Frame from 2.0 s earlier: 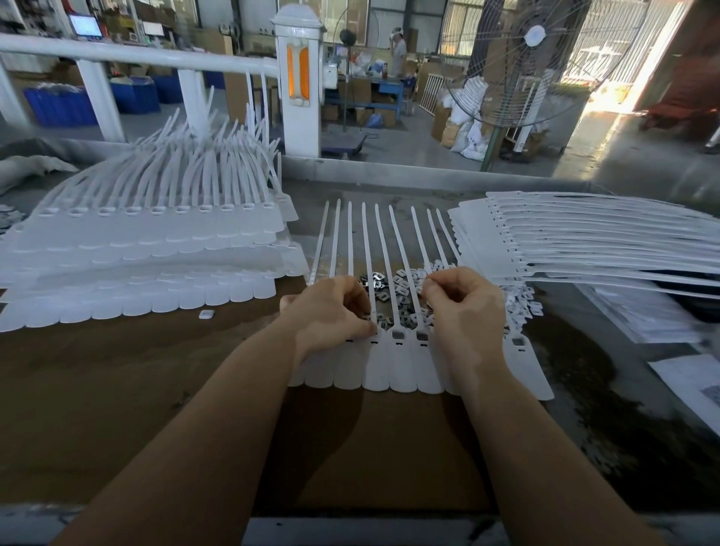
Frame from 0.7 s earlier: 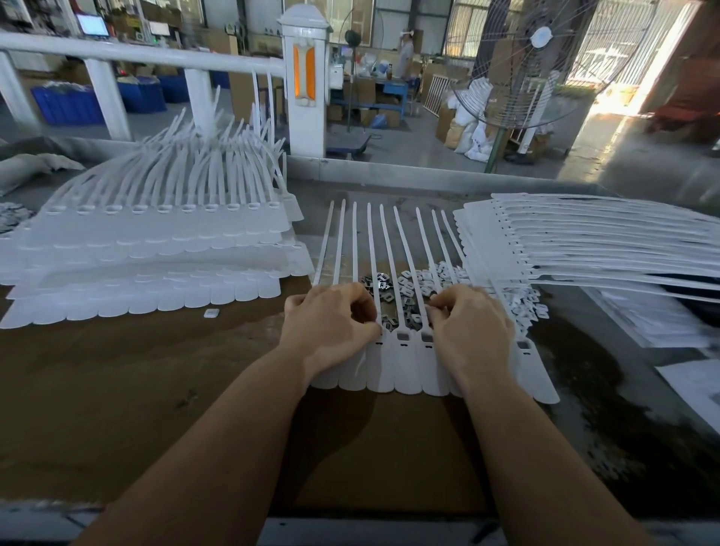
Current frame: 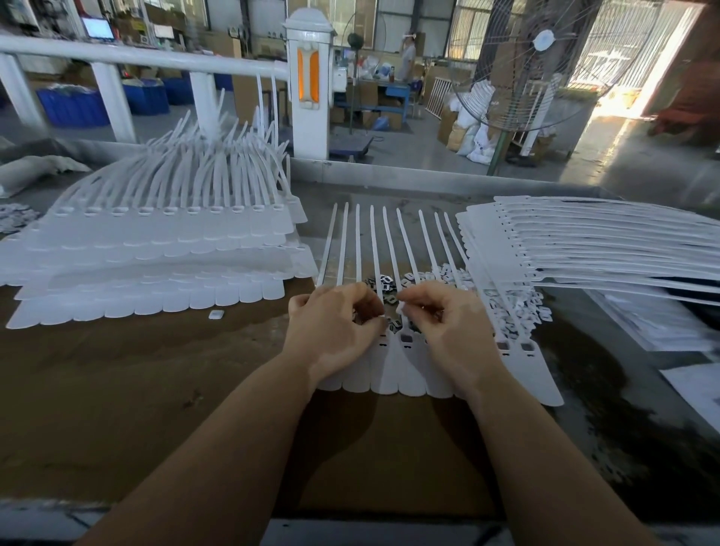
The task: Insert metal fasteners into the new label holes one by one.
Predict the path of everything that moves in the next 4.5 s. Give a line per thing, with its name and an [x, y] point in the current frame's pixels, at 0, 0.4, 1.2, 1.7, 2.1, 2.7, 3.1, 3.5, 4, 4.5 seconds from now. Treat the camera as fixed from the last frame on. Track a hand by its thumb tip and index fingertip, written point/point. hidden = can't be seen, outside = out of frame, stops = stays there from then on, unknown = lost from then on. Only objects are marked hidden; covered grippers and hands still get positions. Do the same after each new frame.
left hand: [390, 309]/[387, 307] [395, 308]/[397, 312] [414, 309]/[409, 318] [415, 319]/[412, 325] [418, 328]/[401, 314] [398, 327]/[389, 318] [397, 320]/[385, 322] stops
right hand: [405, 304]/[394, 292] [392, 315]/[387, 302] [430, 292]/[425, 284] [428, 292]/[423, 286] [428, 293]/[422, 286] [456, 289]/[447, 282] [454, 305]/[444, 296] [446, 305]/[439, 296] [444, 305]/[433, 296] [452, 297]/[446, 296]

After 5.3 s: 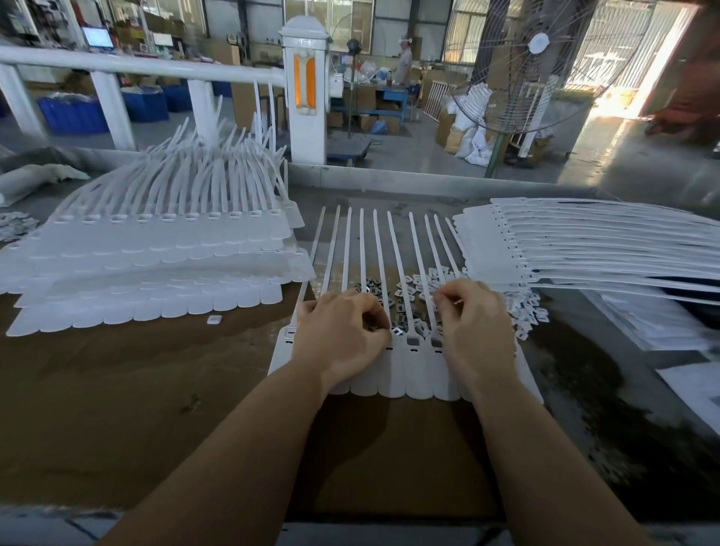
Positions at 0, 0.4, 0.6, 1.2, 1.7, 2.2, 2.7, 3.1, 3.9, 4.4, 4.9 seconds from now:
left hand: [388, 321]/[384, 326] [394, 299]/[404, 297] [393, 307]/[401, 297] [389, 307]/[398, 299] [396, 308]/[398, 297] [394, 315]/[398, 307] [422, 316]/[421, 323] [423, 325]/[421, 332] [409, 324]/[400, 321] stops
right hand: [440, 291]/[435, 292] [398, 307]/[390, 305] [394, 312]/[388, 310] [419, 303]/[414, 299] [422, 303]/[417, 300] [431, 303]/[428, 302] [427, 301]/[426, 300] [433, 299]/[429, 297] [482, 299]/[472, 288] [457, 299]/[445, 283] [441, 298]/[437, 291]

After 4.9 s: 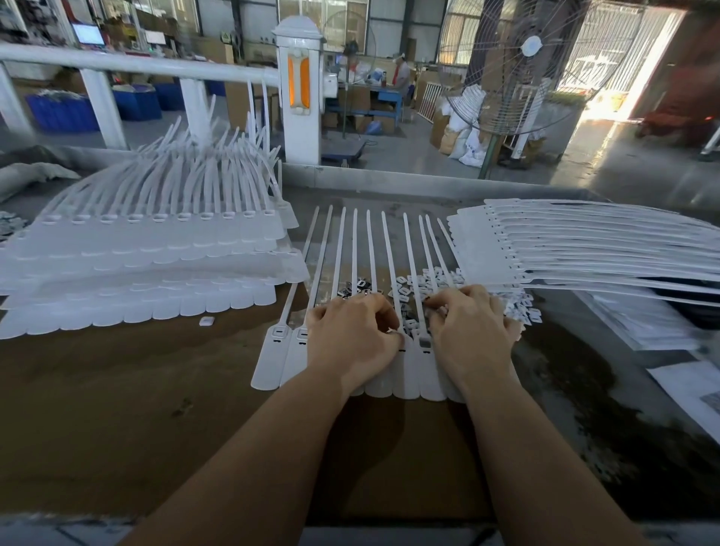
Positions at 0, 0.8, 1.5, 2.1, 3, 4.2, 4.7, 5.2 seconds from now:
left hand: [401, 322]/[396, 319] [398, 302]/[400, 299] [412, 303]/[414, 312] [423, 324]/[418, 327] [416, 319]/[422, 315] [404, 302]/[407, 292] [400, 302]/[404, 293] [413, 307]/[414, 304]
right hand: [435, 299]/[431, 292] [399, 314]/[391, 307] [454, 287]/[446, 284] [452, 287]/[447, 286] [447, 294]/[439, 289] [411, 302]/[405, 290] [486, 283]/[479, 276] [469, 292]/[462, 283]

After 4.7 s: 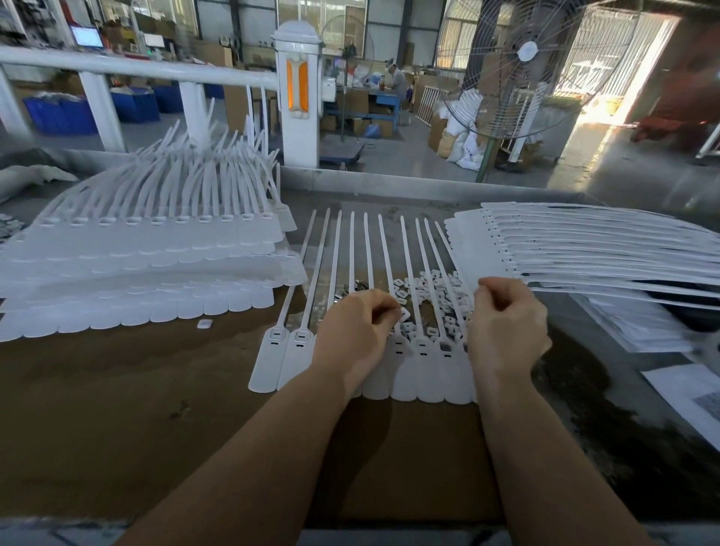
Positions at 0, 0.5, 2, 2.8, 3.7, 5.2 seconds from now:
left hand: [398, 304]/[401, 296] [411, 309]/[411, 306] [442, 326]/[440, 328] [444, 342]/[439, 330] [419, 327]/[433, 319] [418, 310]/[427, 303]
right hand: [482, 286]/[476, 279] [466, 295]/[460, 286] [464, 304]/[454, 290] [463, 304]/[453, 290] [447, 307]/[442, 297] [436, 294]/[425, 293]

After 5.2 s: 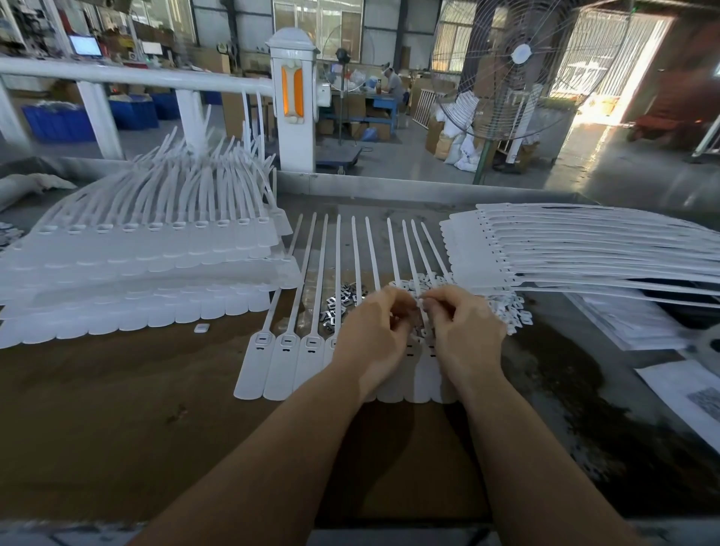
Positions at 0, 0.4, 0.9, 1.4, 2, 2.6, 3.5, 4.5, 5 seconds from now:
strip of white plastic seal labels: [374, 342] [374, 342] [374, 342] [355, 340] stops
small square fastener: [421, 302] [403, 297] [408, 305] hidden hidden hidden hidden hidden hidden
left hand: [411, 311]/[419, 304] [401, 297]/[402, 296] [407, 302]/[410, 300] [430, 320]/[430, 321] [434, 340]/[435, 339] [429, 334]/[437, 332] [434, 343]/[437, 335] [446, 327]/[445, 328] [444, 312]/[443, 318]
right hand: [429, 295]/[418, 294] [407, 301]/[398, 297] [484, 293]/[477, 276] [484, 331]/[466, 291] [470, 318]/[459, 293] [473, 316]/[460, 291] [475, 318]/[463, 293] stops

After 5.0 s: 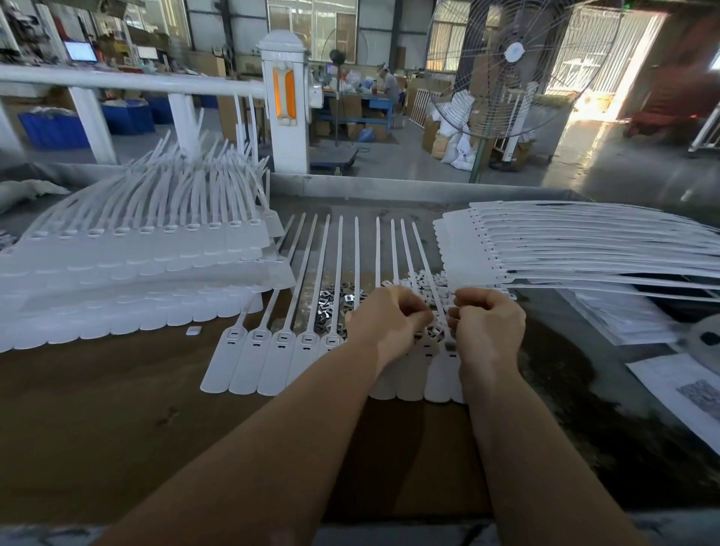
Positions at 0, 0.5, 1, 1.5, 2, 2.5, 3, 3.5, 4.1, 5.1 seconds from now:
left hand: [436, 311]/[434, 317] [429, 308]/[434, 303] [426, 304]/[427, 301] [431, 308]/[432, 307] [444, 323]/[447, 328] [449, 334]/[444, 329] [438, 333]/[437, 330] [440, 330]/[442, 323] [426, 303]/[440, 308] [259, 289]/[261, 289]
right hand: [469, 321]/[457, 293] [467, 318]/[456, 291] [467, 319]/[453, 293] [466, 319]/[452, 293] [469, 318]/[458, 293] [469, 317]/[458, 292] [465, 319]/[456, 292] [468, 319]/[459, 291] [466, 317]/[456, 291] [450, 303]/[438, 292]

